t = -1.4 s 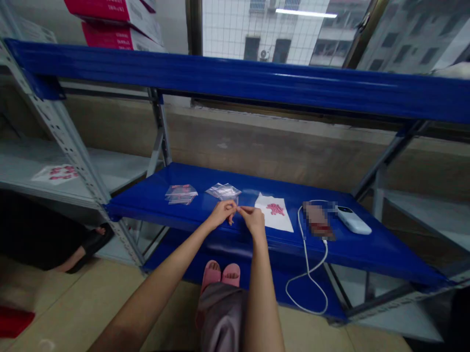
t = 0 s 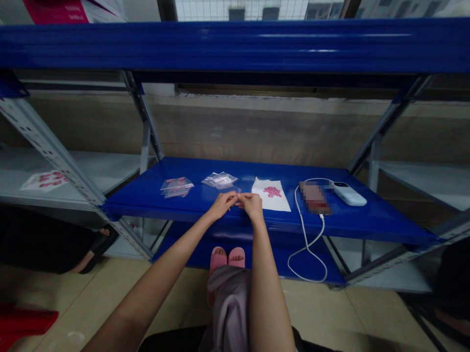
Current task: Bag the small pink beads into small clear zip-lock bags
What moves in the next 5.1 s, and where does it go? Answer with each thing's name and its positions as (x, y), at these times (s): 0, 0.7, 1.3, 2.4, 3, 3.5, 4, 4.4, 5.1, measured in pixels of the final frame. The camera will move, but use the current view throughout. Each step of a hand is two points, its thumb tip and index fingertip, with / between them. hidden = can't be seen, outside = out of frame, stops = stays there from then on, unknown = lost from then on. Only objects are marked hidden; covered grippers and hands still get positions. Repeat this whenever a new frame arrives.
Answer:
small clear zip-lock bag: (239, 201) (233, 195) (233, 195) (244, 195) (244, 204) (240, 200) (246, 195) (242, 194) (240, 191)
left hand: (240, 197)/(238, 203) (236, 192)/(232, 201) (235, 194)/(232, 200) (251, 211)/(253, 207) (244, 212)/(252, 195) (243, 213)/(247, 194) (245, 206)/(245, 190) (245, 205)/(245, 191) (246, 202)/(241, 185)
right hand: (237, 194)/(234, 196) (236, 192)/(230, 194) (236, 192)/(231, 193) (240, 200)/(238, 195) (239, 199)/(238, 196) (236, 197)/(239, 192) (243, 196)/(247, 188) (275, 196)/(277, 195) (271, 197)/(271, 196)

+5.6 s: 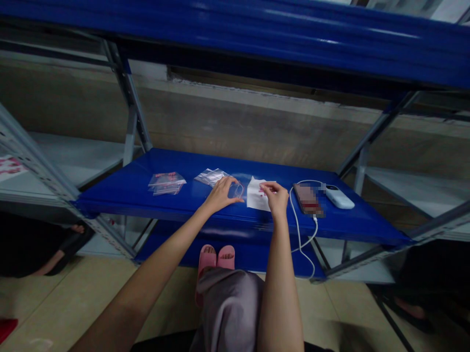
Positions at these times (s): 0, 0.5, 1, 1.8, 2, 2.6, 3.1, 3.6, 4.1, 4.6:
right hand: (260, 184)/(260, 185) (241, 188)/(240, 187) (241, 186)/(240, 186) (266, 196)/(268, 194) (265, 196)/(268, 193) (262, 194)/(263, 192) (264, 194)/(264, 191) (266, 195)/(264, 192) (262, 186)/(261, 185) (239, 183)/(238, 180)

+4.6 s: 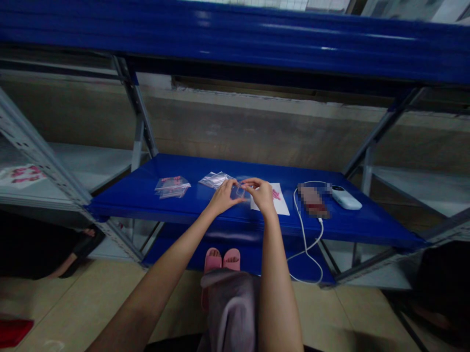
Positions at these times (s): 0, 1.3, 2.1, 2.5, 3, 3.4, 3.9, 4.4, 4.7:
right hand: (243, 185)/(242, 183) (272, 194)/(273, 187) (270, 195)/(265, 193) (270, 195)/(263, 191) (269, 194)/(267, 191) stops

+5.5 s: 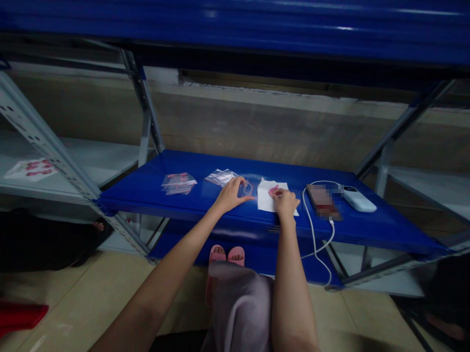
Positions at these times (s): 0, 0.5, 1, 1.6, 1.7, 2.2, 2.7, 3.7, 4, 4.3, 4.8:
right hand: (274, 192)/(273, 193) (270, 193)/(271, 194) (271, 190)/(271, 191) (250, 184)/(248, 185) (250, 184)/(247, 185) (249, 183)/(248, 184) (248, 180)/(246, 176) (283, 205)/(285, 203) (285, 205)/(284, 204) (283, 200)/(284, 200) (246, 182)/(245, 184)

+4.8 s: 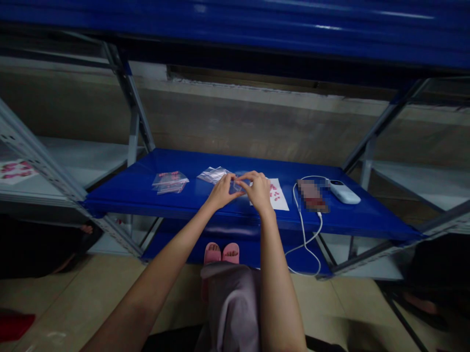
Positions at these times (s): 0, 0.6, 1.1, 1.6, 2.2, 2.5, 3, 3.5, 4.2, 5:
small clear zip-lock bag: (236, 186) (236, 184) (236, 184) (236, 186) (236, 185) (237, 185) (237, 186) (236, 185) (234, 195) (231, 201)
left hand: (242, 191)/(236, 180) (243, 192)/(236, 180) (243, 192)/(236, 180) (243, 191)/(237, 181) (244, 192)/(236, 181) (244, 192)/(236, 180) (243, 192)/(236, 181) (244, 193)/(236, 178) (235, 180)/(235, 184) (234, 187)/(234, 189)
right hand: (238, 179)/(237, 181) (278, 200)/(279, 199) (277, 197)/(279, 197) (240, 178)/(239, 181) (276, 199)/(277, 198) (279, 198)/(279, 197) (270, 182)/(269, 183) (261, 181)/(262, 182) (239, 184)/(239, 185) (236, 187)/(236, 189)

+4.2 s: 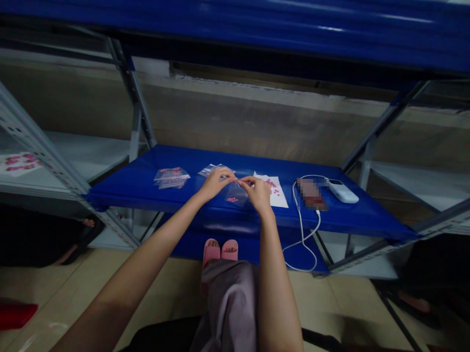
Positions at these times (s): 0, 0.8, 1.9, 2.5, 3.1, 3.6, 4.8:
small clear zip-lock bag: (234, 192) (231, 197) (222, 198) (174, 176) (170, 175) stops
small clear zip-lock bag: hidden hidden hidden hidden (222, 172) (221, 172) (241, 189)
left hand: (235, 178)/(235, 181) (234, 184)/(234, 186) (227, 185)/(228, 191) (176, 175)/(182, 173) (221, 184)/(223, 174) (222, 176)/(224, 177) (237, 192)/(235, 191)
right hand: (239, 181)/(239, 182) (236, 184)/(236, 186) (232, 188)/(232, 188) (226, 187)/(222, 182) (233, 185)/(227, 184) (235, 186)/(229, 184) (238, 193)/(239, 185)

